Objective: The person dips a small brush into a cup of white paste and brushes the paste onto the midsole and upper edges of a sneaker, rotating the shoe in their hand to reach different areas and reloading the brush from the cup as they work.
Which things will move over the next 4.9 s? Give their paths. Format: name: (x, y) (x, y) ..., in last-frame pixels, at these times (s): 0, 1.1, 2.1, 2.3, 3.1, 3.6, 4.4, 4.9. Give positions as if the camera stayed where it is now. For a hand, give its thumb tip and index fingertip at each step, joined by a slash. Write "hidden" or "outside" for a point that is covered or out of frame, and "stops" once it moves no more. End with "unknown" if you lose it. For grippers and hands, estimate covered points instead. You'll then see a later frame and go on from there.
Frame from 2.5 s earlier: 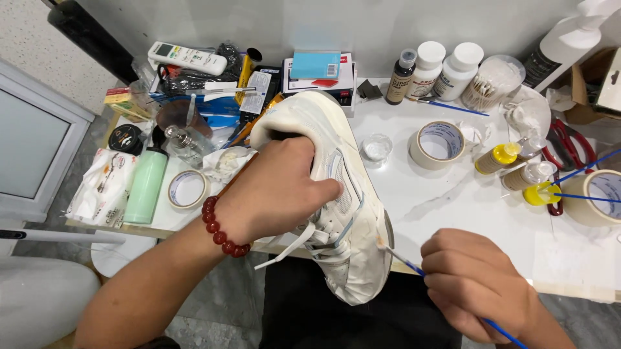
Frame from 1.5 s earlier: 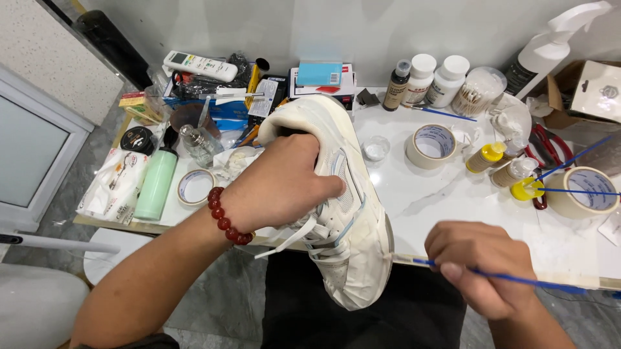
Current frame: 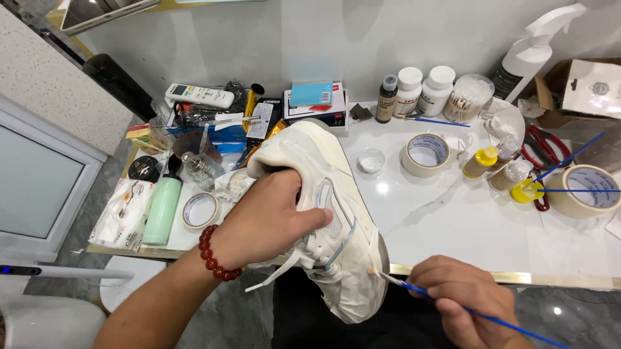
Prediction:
white sneaker: (335, 223) (328, 217) (325, 220) (325, 221) (326, 223) (323, 225) (324, 222) (321, 218)
thin blue paintbrush: (466, 309) (454, 287) (447, 299) (443, 294) (442, 320) (454, 329) (440, 336) (447, 326)
left hand: (326, 216)/(314, 201) (320, 234)/(325, 205) (306, 211)/(316, 188) (308, 213)/(320, 187) (305, 208)/(315, 185) (301, 199)/(314, 180) (301, 197)/(313, 179) (298, 190)/(309, 173)
right hand: (447, 293)/(440, 286) (451, 298)/(448, 283) (449, 307)/(440, 294) (441, 292)/(435, 280) (443, 334)/(443, 318) (456, 329)/(449, 320) (438, 339)/(434, 322) (436, 346)/(437, 323)

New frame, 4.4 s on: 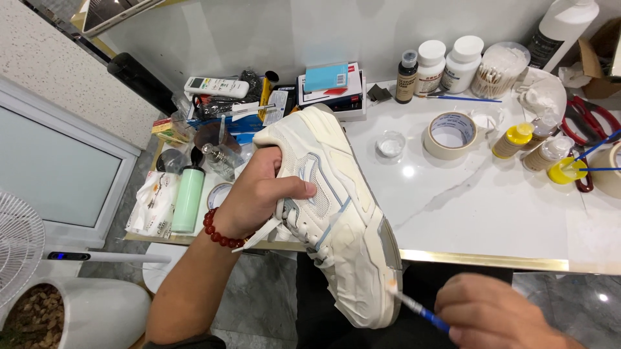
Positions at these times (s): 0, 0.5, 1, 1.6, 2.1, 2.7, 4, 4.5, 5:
white sneaker: (332, 213) (329, 210) (329, 211) (322, 214) (314, 214) (318, 217) (326, 192) (335, 187) (354, 212)
thin blue paintbrush: (456, 334) (464, 326) (467, 312) (472, 323) (452, 345) (462, 264) (451, 314) (450, 313) (519, 285)
left hand: (307, 188)/(321, 169) (304, 181)/(317, 163) (304, 179)/(318, 162) (308, 189)/(318, 175) (305, 191)/(311, 178) (303, 188)/(311, 174) (308, 159)/(319, 149) (313, 150)/(322, 142) (355, 184)/(343, 178)
right hand: (454, 338)/(450, 319) (451, 345)/(451, 322) (474, 325)/(481, 306) (478, 334)/(486, 320) outside/(453, 336) (455, 265)/(449, 281) (441, 307)/(440, 297) (448, 313)/(445, 304) (520, 276)/(502, 273)

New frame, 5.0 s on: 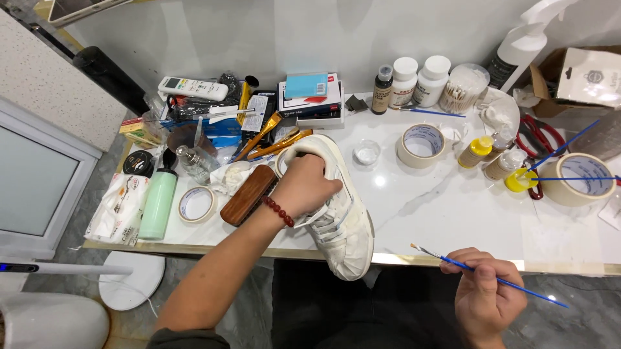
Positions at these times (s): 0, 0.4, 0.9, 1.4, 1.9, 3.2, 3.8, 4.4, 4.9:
white sneaker: (337, 211) (335, 225) (344, 210) (338, 213) (328, 193) (321, 200) (320, 205) (319, 210) (321, 212)
thin blue paintbrush: (485, 274) (483, 273) (449, 270) (448, 271) (445, 300) (431, 328) (459, 293) (422, 331) (432, 294)
left hand: (337, 185)/(325, 180) (346, 193)/(330, 192) (351, 187)/(342, 169) (345, 205)/(332, 182) (308, 184)/(293, 183) (288, 177)/(274, 180) (286, 179)/(272, 182) (279, 182)/(264, 190) (287, 190)/(271, 195)
right hand: (485, 266)/(470, 265) (480, 263)/(466, 265) (450, 262)/(438, 266) (450, 261)/(436, 268) (442, 296)/(433, 286) (431, 333)/(432, 325) (462, 289)/(451, 285) (425, 327)/(426, 315) (425, 290)/(423, 277)

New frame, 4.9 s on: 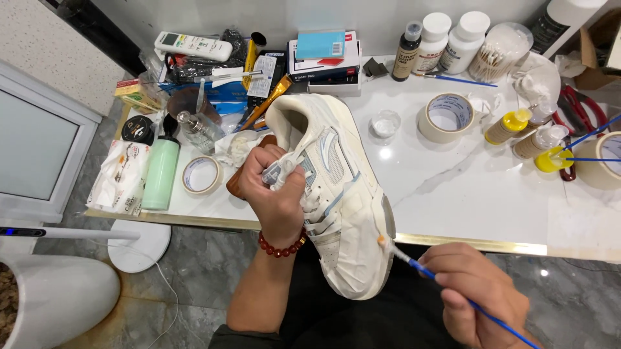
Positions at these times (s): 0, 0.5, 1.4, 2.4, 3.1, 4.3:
white sneaker: (336, 194) (333, 192) (331, 191) (334, 190) (332, 192) (325, 185)
thin blue paintbrush: (458, 294) (467, 301) (455, 303) (455, 275) (451, 309) (435, 314)
left hand: (299, 168)/(281, 173) (298, 173)/(282, 178) (291, 167)/(274, 175) (289, 152)/(276, 161) (284, 151)/(273, 162) (270, 149)/(261, 159)
right hand: (450, 288)/(448, 274) (458, 291)/(451, 281) (452, 297)/(448, 287) (460, 273)/(443, 279) (482, 323)/(477, 302) (445, 335)/(456, 318)

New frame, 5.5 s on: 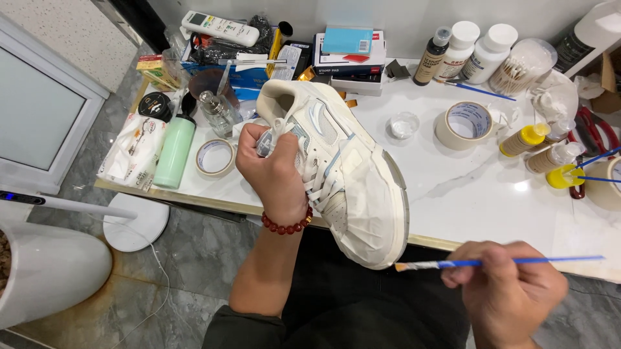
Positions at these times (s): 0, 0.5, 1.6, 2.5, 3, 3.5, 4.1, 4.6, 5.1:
thin blue paintbrush: (497, 262) (456, 323) (448, 310) (452, 306) (451, 296) (427, 325) (480, 303) (524, 287) (533, 261)
right hand: (498, 248)/(478, 265) (458, 318)/(472, 314) (438, 316)/(450, 309) (449, 298)/(465, 304) (438, 293)/(459, 296) (422, 320)/(433, 305) (482, 306)/(476, 299) (548, 308)/(509, 280) (541, 258)/(500, 255)

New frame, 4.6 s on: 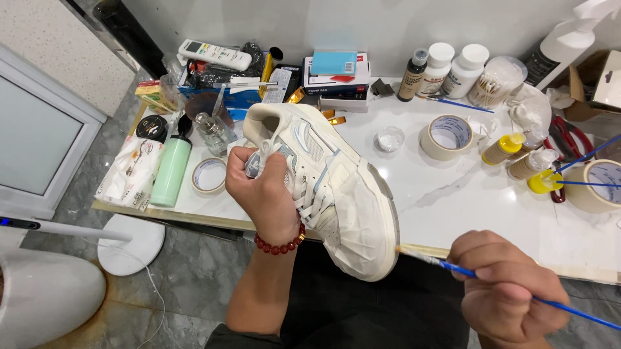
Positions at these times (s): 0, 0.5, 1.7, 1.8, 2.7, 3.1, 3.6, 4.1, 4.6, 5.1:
white sneaker: (330, 190) (333, 195) (328, 195) (327, 193) (327, 201) (327, 203) (327, 202) (331, 211) (335, 220) (334, 223)
thin blue paintbrush: (500, 284) (508, 260) (496, 257) (494, 267) (488, 266) (478, 262) (441, 289) (443, 290) (478, 289) (483, 276)
left hand: (276, 156)/(264, 166) (282, 159)/(271, 167) (281, 182)/(265, 189) (284, 187)/(267, 191) (277, 210)/(260, 211) (280, 212)/(263, 213) (283, 211)/(265, 211) (283, 220)/(265, 220) (280, 229)/(264, 228) (278, 233)/(263, 232)
right hand: (520, 301)/(488, 279) (513, 256)/(479, 256) (503, 254)/(473, 248) (493, 261)/(468, 246) (489, 262)/(463, 251) (476, 258)/(454, 249) (464, 292)/(447, 277) (455, 292)/(443, 274) (490, 290)/(462, 277) (476, 271)/(456, 260)

